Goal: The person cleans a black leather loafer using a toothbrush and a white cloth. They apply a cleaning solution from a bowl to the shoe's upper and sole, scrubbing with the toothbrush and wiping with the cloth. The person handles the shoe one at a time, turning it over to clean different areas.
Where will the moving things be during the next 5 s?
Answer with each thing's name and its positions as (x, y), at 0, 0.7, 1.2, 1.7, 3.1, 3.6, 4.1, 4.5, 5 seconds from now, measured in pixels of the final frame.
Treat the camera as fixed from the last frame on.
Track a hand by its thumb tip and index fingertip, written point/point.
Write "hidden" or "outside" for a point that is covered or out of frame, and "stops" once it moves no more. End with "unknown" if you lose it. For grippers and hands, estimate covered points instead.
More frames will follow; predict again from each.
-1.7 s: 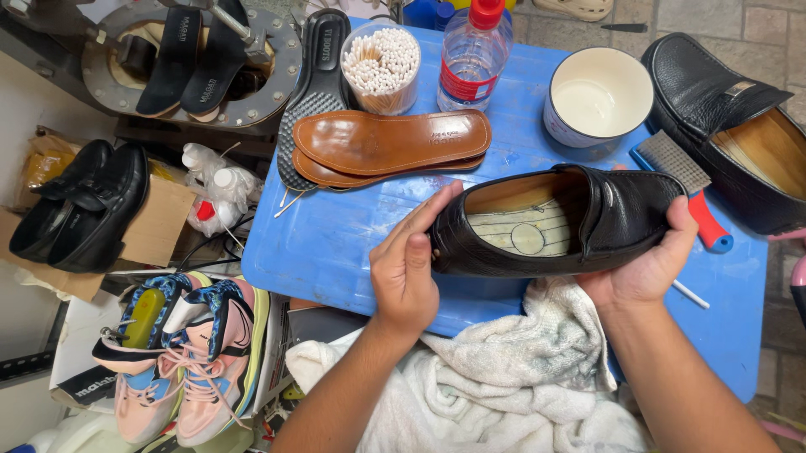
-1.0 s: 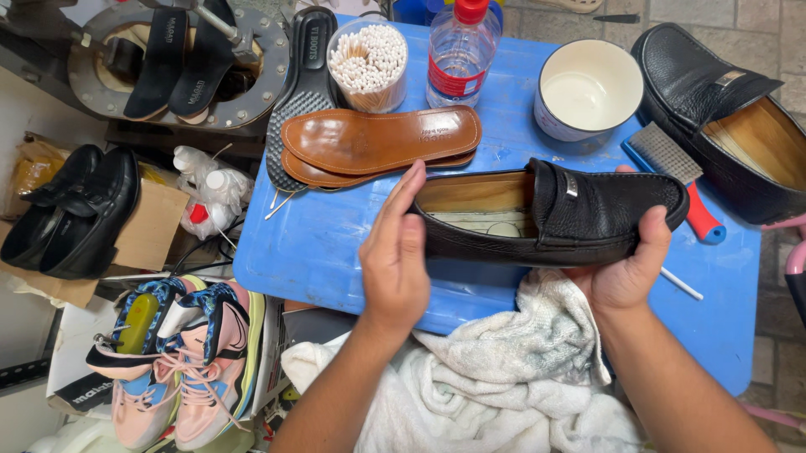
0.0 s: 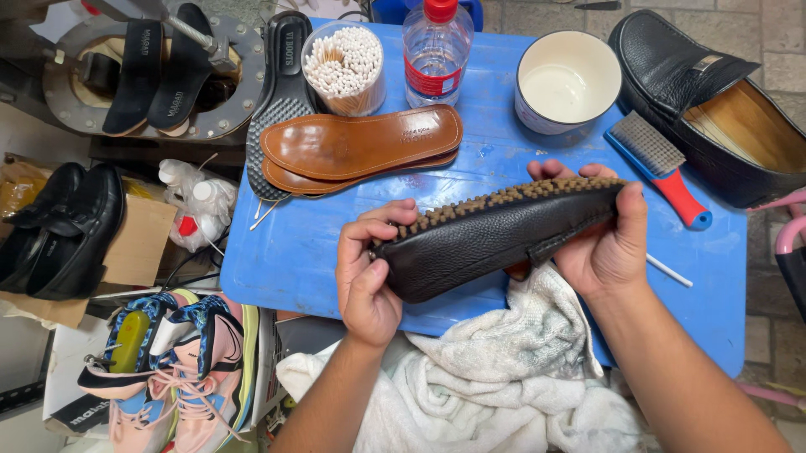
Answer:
black leather loafer: (499, 237) (515, 240) (559, 245) (797, 281) outside outside outside outside outside
left hand: (387, 259)/(394, 230) (364, 243)/(385, 221) (397, 257)/(416, 238) (615, 312)/(631, 291) (647, 317)/(649, 221) (544, 300)/(553, 264) (507, 307)/(509, 288) (529, 308)/(533, 287) (592, 307)/(606, 285)
right hand: (645, 190)/(590, 173) (650, 202)/(609, 183) (615, 231)/(563, 152) (674, 413)/(701, 323) outside outside outside outside (756, 200)/outside

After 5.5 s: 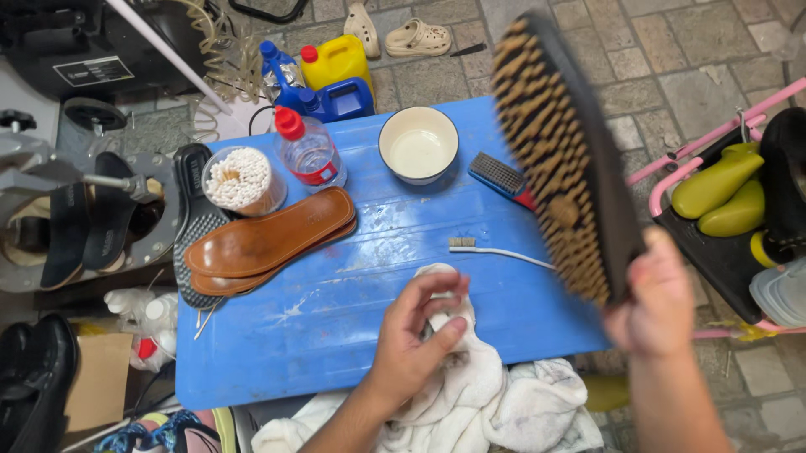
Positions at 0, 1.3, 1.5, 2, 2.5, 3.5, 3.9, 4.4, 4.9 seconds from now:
black leather loafer: (567, 164) (281, 331) (281, 333) (282, 332) (281, 329) (288, 314) (289, 313) (291, 306) (292, 306)
white toothbrush: (501, 252) (472, 249) (471, 231) (405, 137) (416, 146) (411, 251) (410, 254) (419, 243) (412, 260)
left hand: (463, 327)/(450, 278) (333, 367)/(297, 275) (336, 368)/(299, 274) (340, 368)/(301, 273) (339, 365)/(297, 267) (342, 346)/(287, 258) (342, 346)/(287, 256) (344, 343)/(291, 250) (343, 345)/(293, 251)
right hand: (640, 269)/(624, 239) (464, 272)/(466, 257) (463, 249)/(466, 238) (407, 144)/(397, 141) (407, 172)/(397, 150) (406, 280)/(403, 267) (405, 287)/(402, 273) (414, 275)/(414, 263) (411, 291)/(408, 278)

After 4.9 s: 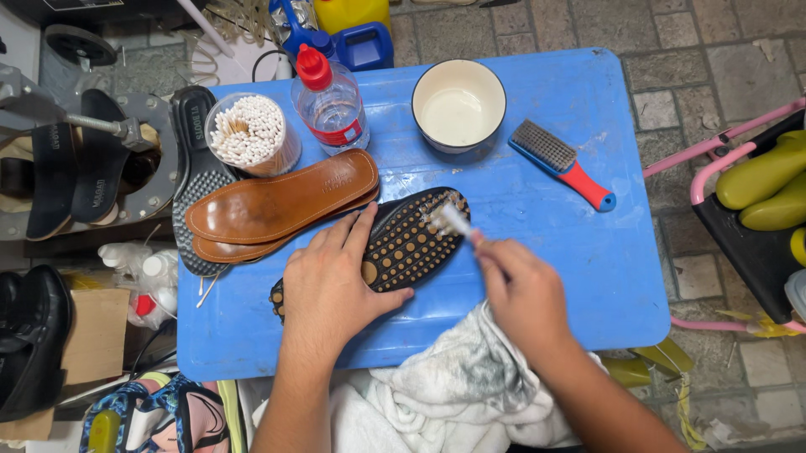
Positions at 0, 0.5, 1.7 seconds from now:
white toothbrush: (469, 232) (471, 237) (485, 210)
right hand: (479, 256)/(477, 244) (482, 264)/(479, 248) (493, 226)/(491, 213)

